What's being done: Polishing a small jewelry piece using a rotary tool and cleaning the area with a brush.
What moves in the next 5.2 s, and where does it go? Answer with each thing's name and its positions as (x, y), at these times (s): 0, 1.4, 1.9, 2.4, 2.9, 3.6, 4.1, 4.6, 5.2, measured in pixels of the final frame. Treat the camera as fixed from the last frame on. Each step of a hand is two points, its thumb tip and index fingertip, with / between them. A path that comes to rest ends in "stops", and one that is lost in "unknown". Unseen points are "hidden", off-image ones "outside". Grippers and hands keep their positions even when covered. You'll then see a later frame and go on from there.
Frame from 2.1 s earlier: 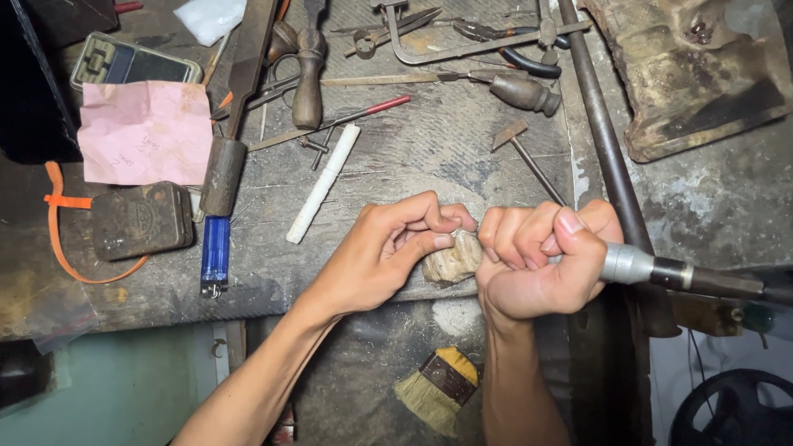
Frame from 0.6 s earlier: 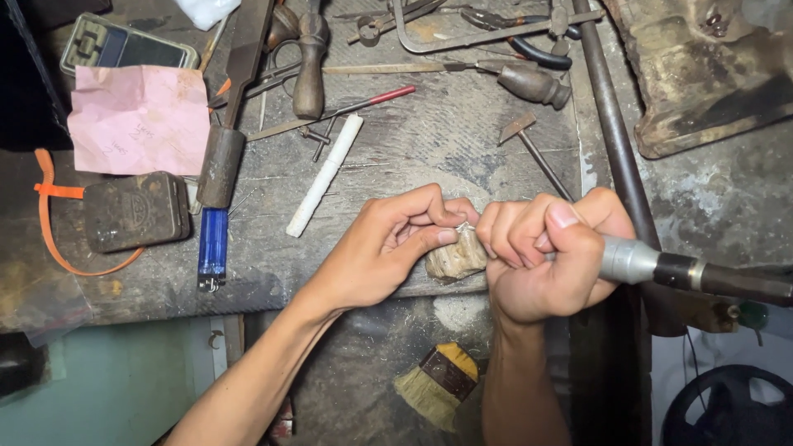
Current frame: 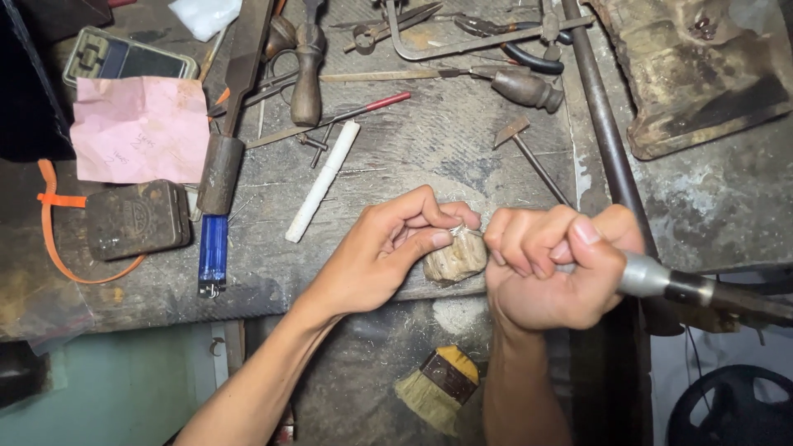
silver rotary tool handpiece: (629, 273) (629, 280) (631, 272) (628, 270) (630, 272) (611, 271) (617, 259) stops
silver ring with blue stone: (457, 229) (419, 224) (421, 230) (452, 231) stops
white wax stick: (323, 181) (440, 242) (314, 173) stops
left hand: (450, 234)/(436, 240) (433, 262)/(437, 243) (417, 246)/(440, 205) (442, 235)/(458, 223) (449, 234)/(446, 241) (451, 232)/(438, 240) (451, 232)/(427, 239) stops
right hand: (579, 229)/(575, 252) (592, 234)/(575, 267) (595, 227)/(576, 259) (583, 226)/(571, 253) (584, 228)/(574, 255) (556, 222)/(558, 250) (559, 214)/(560, 242) stops

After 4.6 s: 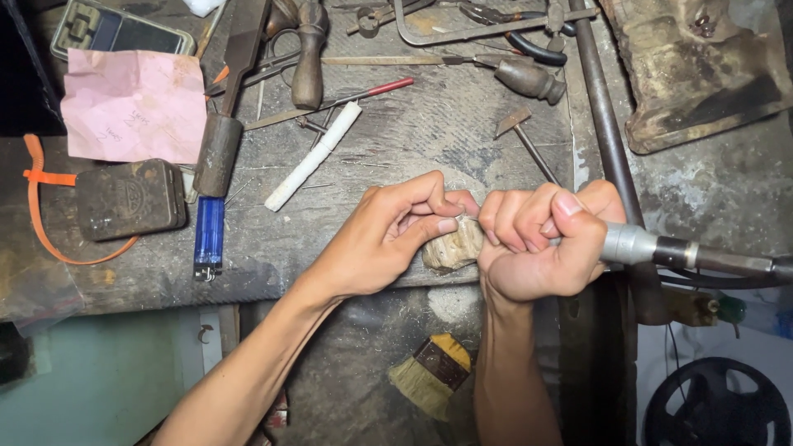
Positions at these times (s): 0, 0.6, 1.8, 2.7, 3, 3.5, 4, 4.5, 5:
silver rotary tool handpiece: (619, 243) (620, 243) (620, 237) (719, 314) (707, 306) (731, 254) (785, 175) (731, 256) (668, 266)
silver ring with blue stone: (460, 218) (460, 218) (461, 215) (457, 216) (451, 213) (408, 223) (391, 218) stops
left hand: (455, 219)/(439, 228) (454, 219)/(433, 228) (453, 220)/(446, 225) (446, 219)/(445, 222) (445, 221)/(447, 205) (406, 230)/(417, 210) (494, 426)/(544, 405) (430, 361)/(472, 343) (317, 167)/(308, 149)
right hand: (562, 200)/(563, 230) (561, 200)/(563, 229) (569, 201)/(559, 226) (712, 279)/(675, 305) (681, 269)/(658, 293) outside/(733, 266) outside (777, 230)/(729, 254) (686, 238)/(660, 263)

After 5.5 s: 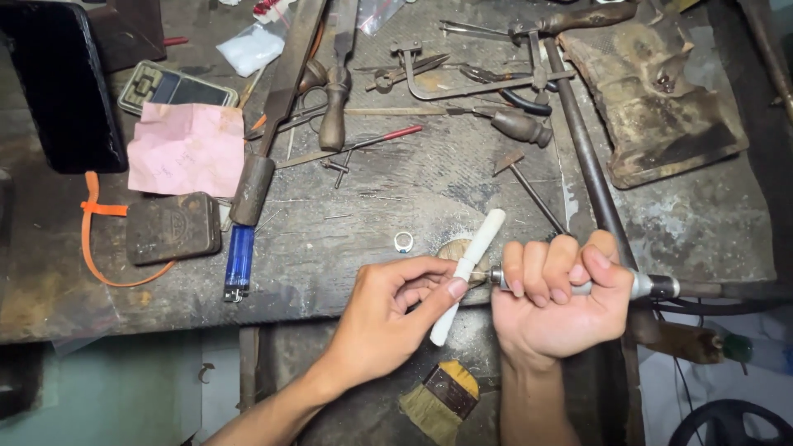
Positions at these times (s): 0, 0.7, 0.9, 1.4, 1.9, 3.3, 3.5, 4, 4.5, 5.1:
silver rotary tool handpiece: (595, 282) (606, 276) (608, 275) (614, 269) (612, 275) (610, 275) (608, 271) (607, 268) stops
silver ring with blue stone: (404, 242) (436, 243) (446, 243) (467, 240) stops
white wax stick: (467, 273) (341, 196) stops
left hand: (462, 288)/(467, 278) (408, 260)/(431, 230) (449, 251)/(457, 221) (453, 246)/(457, 249) (456, 247)/(452, 255) (458, 248)/(464, 248) (460, 249)/(465, 247) (459, 245)/(459, 249) stops
right hand: (588, 256)/(579, 284) (600, 249)/(591, 275) (599, 247)/(590, 273) (588, 238)/(576, 263) (579, 243)/(568, 264) (570, 241)/(565, 262) (569, 238)/(561, 258) (558, 234)/(559, 255) stops

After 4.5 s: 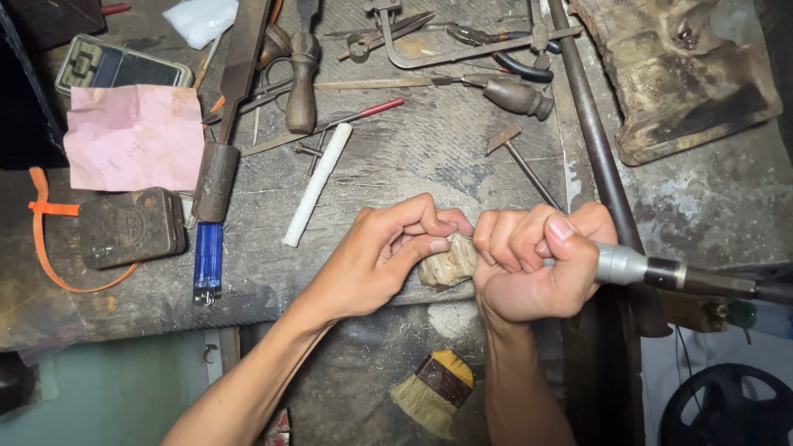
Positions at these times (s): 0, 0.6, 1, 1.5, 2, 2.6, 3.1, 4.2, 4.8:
silver rotary tool handpiece: (612, 263) (612, 261) (633, 269) (625, 268) (616, 271) (609, 269) (611, 263) (595, 260) (690, 331)
left hand: (445, 239)/(444, 245) (447, 238)/(440, 247) (443, 232)/(446, 237) (447, 238)/(451, 236) (446, 240)/(440, 248) (447, 235)/(431, 247) (447, 236)/(425, 247) (449, 236)/(426, 245) (443, 233)/(448, 235)
right hand: (553, 226)/(557, 248) (552, 226)/(558, 247) (589, 229)/(580, 256) (578, 230)/(567, 256) (568, 233)/(561, 255) (551, 232)/(557, 256) (550, 226)/(556, 250) (536, 228)/(541, 249) (643, 294)/(634, 316)

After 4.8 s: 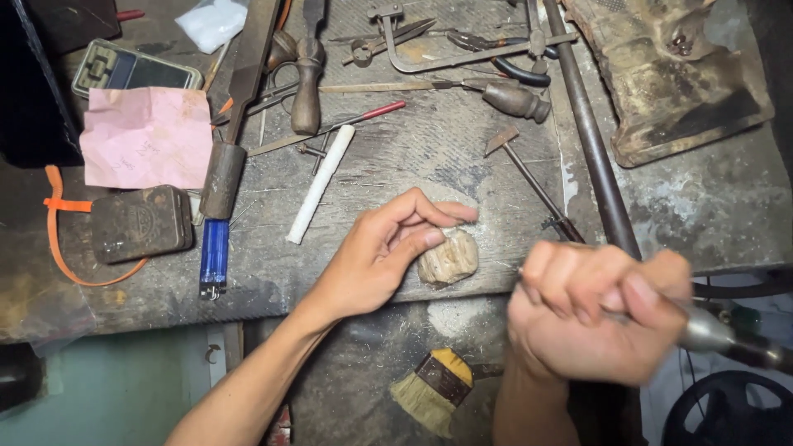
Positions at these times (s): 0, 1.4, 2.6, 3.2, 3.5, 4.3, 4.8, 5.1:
silver rotary tool handpiece: (675, 322) outside outside outside outside (717, 210) (584, 134) (584, 134)
silver ring with blue stone: (449, 230) (433, 227) (438, 236) (435, 229) (430, 229) (423, 223) (377, 267) (377, 267)
left hand: (441, 230)/(446, 233) (440, 249)/(448, 222) (441, 256)/(435, 187) (435, 251)/(414, 221) (431, 246)/(424, 239) (430, 253)/(417, 216) (396, 331)/(388, 319) (352, 386)/(353, 355)
right hand: (631, 287)/(622, 309) outside outside outside outside (776, 119)/(726, 120) outside outside

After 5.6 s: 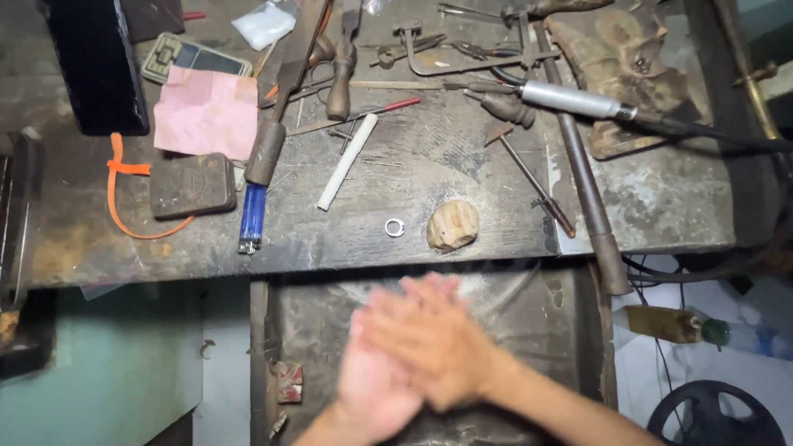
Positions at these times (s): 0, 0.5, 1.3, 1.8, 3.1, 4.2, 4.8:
white wax stick: (347, 162) (347, 162) (347, 162) hidden (309, 155) (279, 192) hidden
yellow-handled brush: (433, 354) (433, 353) (463, 384) (535, 212) (424, 116) (429, 96) (391, 108)
small hammer: (530, 176) (530, 176) (539, 178) (510, 77) (393, 47) stops
jeweler's saw frame: (468, 66) (468, 66) (468, 66) (498, 37) (462, 35) stops
black-handled pliers: (493, 59) (493, 59) (493, 59) (514, 48) (489, 50) stops
red-handled needle file: (356, 116) (356, 116) (356, 116) (356, 116) (356, 116) (342, 122) (332, 170)
T-shaped metal chuck key: (343, 136) (343, 136) (343, 136) (343, 136) (343, 136) (343, 136) (289, 143)
blue lighter: (253, 218) (253, 218) (253, 218) (253, 218) (253, 218) (253, 218) (217, 224)
left hand: (368, 301)/(430, 279) (355, 305)/(362, 274) (524, 148)/(518, 142) (447, 40)/(464, 38) (380, 170)/(370, 170) (367, 157)/(388, 129) (331, 169)/(335, 177)
right hand: (397, 371)/(360, 336) (427, 321)/(444, 304) (462, 397)/(479, 368) (577, 222)/(547, 180) (443, 130)/(418, 122) (460, 93)/(420, 89) (419, 101)/(384, 99)

